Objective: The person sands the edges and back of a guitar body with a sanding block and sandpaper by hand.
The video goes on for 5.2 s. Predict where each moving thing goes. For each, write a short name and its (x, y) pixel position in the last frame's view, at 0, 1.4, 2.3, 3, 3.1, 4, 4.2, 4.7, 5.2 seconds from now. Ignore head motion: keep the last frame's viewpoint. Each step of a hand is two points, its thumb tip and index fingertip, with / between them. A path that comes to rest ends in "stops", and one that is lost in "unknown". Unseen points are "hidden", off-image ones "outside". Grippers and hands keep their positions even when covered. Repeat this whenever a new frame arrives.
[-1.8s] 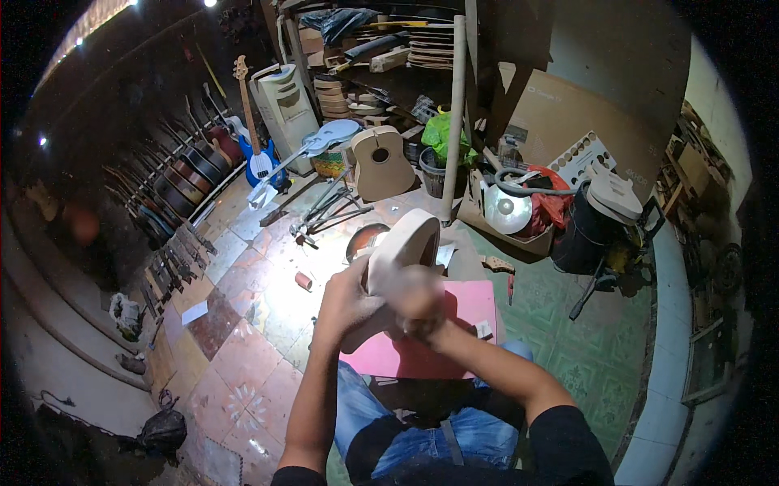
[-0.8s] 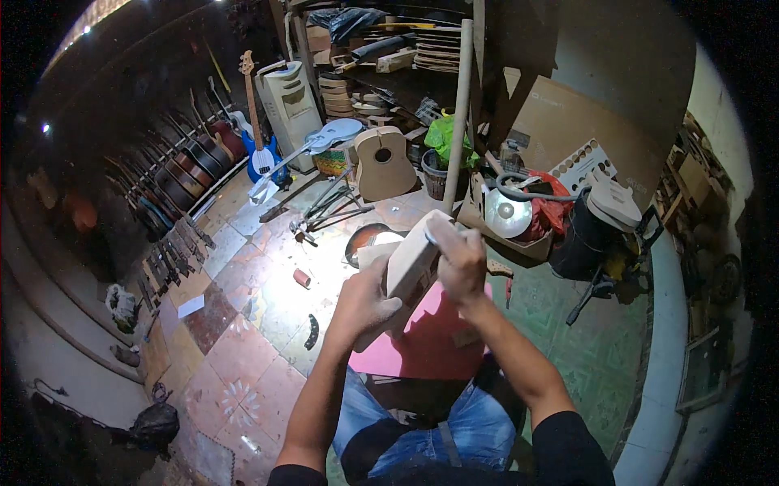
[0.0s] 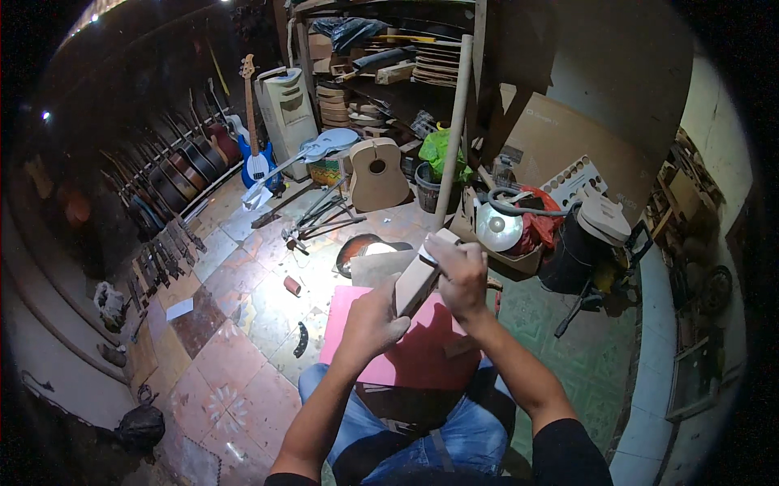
unfinished wooden electric guitar body: (414, 287) (402, 287) (404, 289) (396, 295) (396, 295) (387, 306) (384, 320) (386, 341) (364, 354)
reddish-brown sandpaper piece: (430, 255) (447, 235) (459, 252) (448, 264) (449, 266) (432, 284) (402, 316) (425, 315) (396, 338)
left hand: (404, 319)/(399, 276) (387, 314)/(379, 271) (348, 299)/(331, 287) (385, 312)/(352, 287) (382, 313)/(352, 288) (382, 321)/(356, 297) (395, 329)/(382, 294) (370, 362)/(357, 333) (354, 372)/(341, 341)
right hand: (438, 264)/(428, 244) (455, 257)/(442, 231) (470, 266)/(459, 238) (462, 283)/(449, 249) (462, 285)/(449, 250) (446, 306)/(431, 270) (428, 327)/(406, 296) (431, 333)/(428, 307) (416, 358)/(398, 331)

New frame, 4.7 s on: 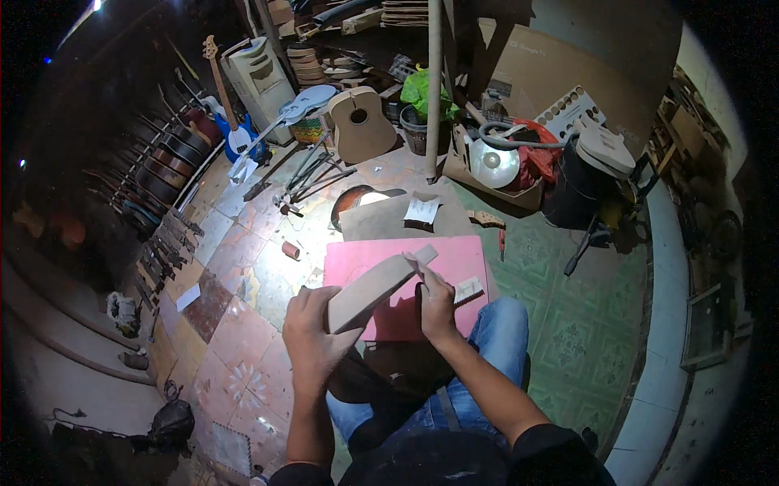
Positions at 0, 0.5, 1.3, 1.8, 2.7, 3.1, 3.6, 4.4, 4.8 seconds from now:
unfinished wooden electric guitar body: (369, 298) (349, 314) (343, 279) (353, 263) (339, 276) (342, 282) (354, 279) (355, 265) (355, 261)
reddish-brown sandpaper piece: (415, 264) (376, 294) (355, 286) (337, 290) (352, 250) (370, 241) (420, 224) (359, 283) (355, 287)
white sanding block: (467, 290) (467, 290) (467, 290) (467, 290) (467, 290) (467, 290) (467, 290) (467, 288) (428, 277)
left hand: (355, 323)/(336, 293) (341, 335)/(323, 303) (341, 319)/(317, 285) (350, 299)/(326, 269) (344, 290)/(317, 263) (335, 301)/(307, 271) (324, 277)/(299, 250) (334, 287)/(324, 259) (329, 287)/(316, 266)
right hand: (424, 282)/(417, 254) (403, 314)/(376, 286) (372, 286)/(352, 256) (360, 292)/(333, 270) (368, 269)/(347, 227) (379, 261)/(368, 224) (411, 232)/(409, 219) (442, 283)/(473, 283) (440, 282)/(431, 265)

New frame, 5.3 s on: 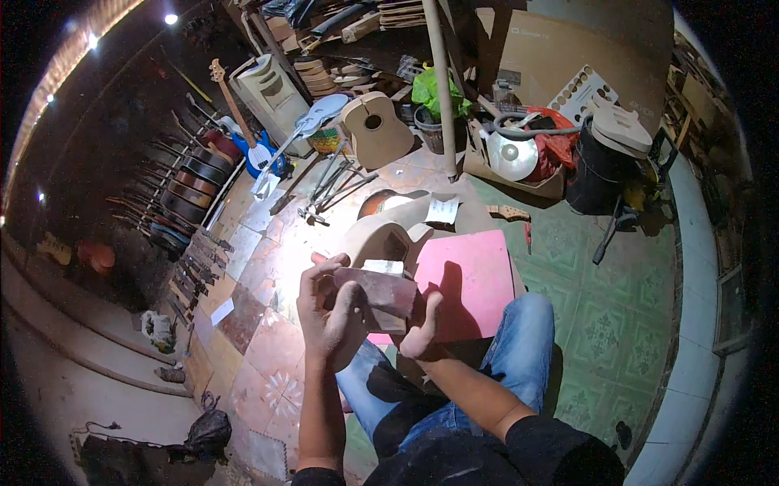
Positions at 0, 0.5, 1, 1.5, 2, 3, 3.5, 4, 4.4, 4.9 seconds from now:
unfinished wooden electric guitar body: (375, 249) (377, 253) (364, 274) (359, 281) (374, 299) (363, 302) (366, 295) (378, 294) (389, 299) (398, 294)
reddish-brown sandpaper piece: (377, 292) (386, 296) (403, 321) (381, 264) (404, 260) (415, 255) (414, 251) (423, 257) (427, 265) (433, 261)
white sanding block: (383, 272) (381, 273) (392, 305) (372, 245) (414, 256) (421, 254) (423, 250) (433, 263) (440, 272) (445, 266)
left hand: (354, 285)/(337, 264) (360, 290)/(339, 271) (380, 310)/(322, 264) (370, 302)/(345, 267) (374, 325)/(350, 288) (349, 333)/(324, 298) (356, 322)/(328, 289) (375, 324)/(345, 290) (383, 327)/(362, 293) (395, 322)/(376, 284)
right hand: (421, 292)/(381, 277) (414, 292)/(387, 278) (422, 313)/(395, 285) (383, 263)/(392, 236) (411, 265)/(418, 246) (422, 261)/(429, 244) (419, 260)/(429, 244) (423, 270)/(426, 255) (434, 276)/(437, 258) (439, 279)/(445, 257)

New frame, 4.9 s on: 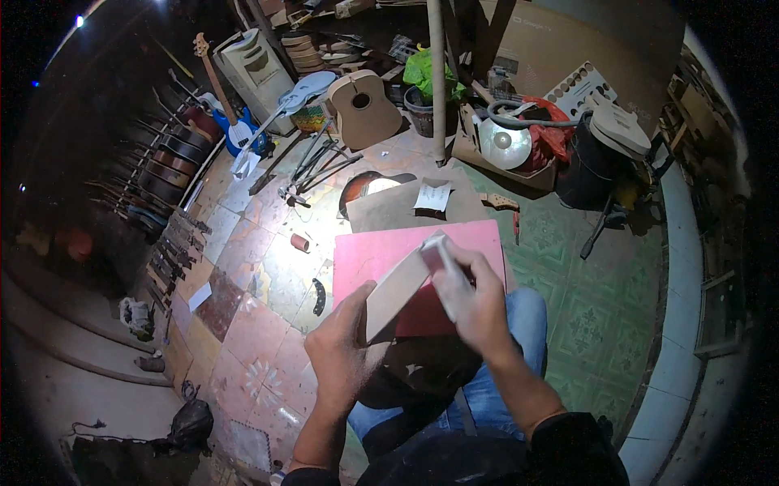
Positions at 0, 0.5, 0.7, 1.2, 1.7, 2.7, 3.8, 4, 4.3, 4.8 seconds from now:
unfinished wooden electric guitar body: (394, 295) (390, 280) (396, 274) (413, 271) (389, 279) (374, 285) (370, 290) (372, 292) (397, 272) (425, 277)
reddish-brown sandpaper piece: (433, 258) (422, 244) (431, 234) (442, 239) (407, 252) (396, 244) (449, 243) (461, 230) (502, 206) (482, 224)
white sanding block: (447, 265) (438, 247) (448, 240) (459, 241) (415, 246) (413, 244) (456, 253) (462, 250) (503, 233) (493, 229)
left hand: (390, 325)/(370, 284) (390, 307)/(369, 264) (399, 297)/(377, 255) (419, 295)/(402, 251) (400, 299)/(378, 257) (385, 307)/(349, 271) (350, 327)/(319, 297) (341, 334)/(315, 301) (348, 309)/(325, 280) (379, 303)/(370, 275)
right hand: (440, 279)/(446, 254) (426, 278)/(438, 243) (428, 264)/(438, 230) (445, 266)/(452, 230) (417, 277)/(434, 239) (406, 253)/(420, 226) (456, 229)/(445, 228) (478, 225)/(458, 222) (516, 208)/(500, 206) (484, 231)/(491, 216)

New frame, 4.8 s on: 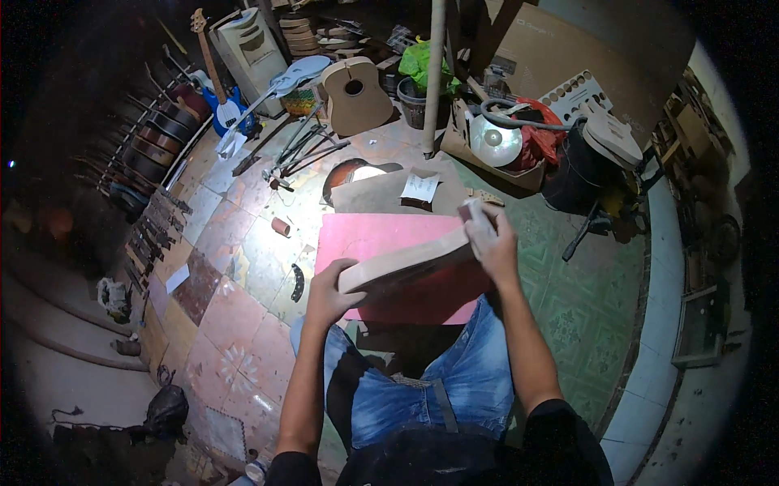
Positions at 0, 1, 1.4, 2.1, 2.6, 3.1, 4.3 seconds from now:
unfinished wooden electric guitar body: (408, 267) (428, 260) (434, 247) (436, 264) (428, 266) (435, 252) (436, 270)
reddish-brown sandpaper piece: (469, 216) (437, 236) (396, 278) (445, 247) (434, 253) (412, 273) (443, 240)
white sanding block: (480, 222) (451, 240) (410, 281) (458, 249) (447, 255) (424, 276) (458, 243)
left hand: (360, 291)/(351, 263) (406, 290)/(394, 259) (406, 289)/(392, 262) (416, 299)/(400, 273) (416, 296)/(399, 269) (417, 295)/(401, 269) (420, 297)/(404, 273)
right hand: (471, 223)/(478, 209) (434, 255)/(446, 231) (416, 283)/(420, 259) (438, 276)/(444, 250) (433, 267)/(440, 245) (430, 282)/(433, 256) (439, 266)/(448, 241)

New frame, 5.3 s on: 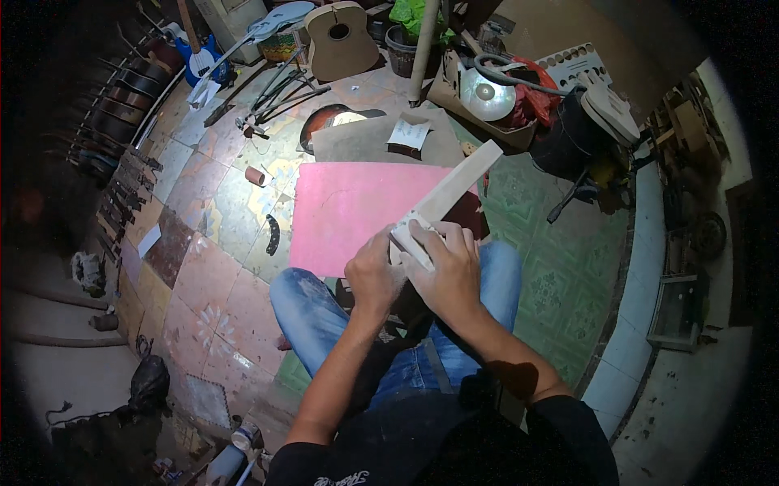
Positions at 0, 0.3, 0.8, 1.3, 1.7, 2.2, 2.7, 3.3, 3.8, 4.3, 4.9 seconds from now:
unfinished wooden electric guitar body: (438, 204) (438, 206) (443, 197) (438, 227) (441, 210) (437, 225) (428, 228) (431, 227) (423, 227) (440, 205) (440, 205)
reddish-brown sandpaper piece: (398, 241) (396, 243) (413, 212) (443, 191) (407, 234) (440, 194) (431, 213) (434, 201) (424, 218) (397, 255) (399, 247)
white sanding block: (411, 245) (411, 248) (427, 218) (461, 197) (421, 240) (457, 201) (447, 218) (452, 207) (437, 222) (413, 259) (414, 253)
right hand: (418, 242)/(426, 214) (418, 244)/(423, 211) (423, 234)/(429, 207) (438, 219)/(445, 191) (420, 246)/(426, 217) (435, 226)/(442, 200) (432, 229)/(442, 201) (432, 226)/(441, 198) (430, 230)/(437, 207) (421, 258)/(424, 228) (415, 252)/(422, 220)

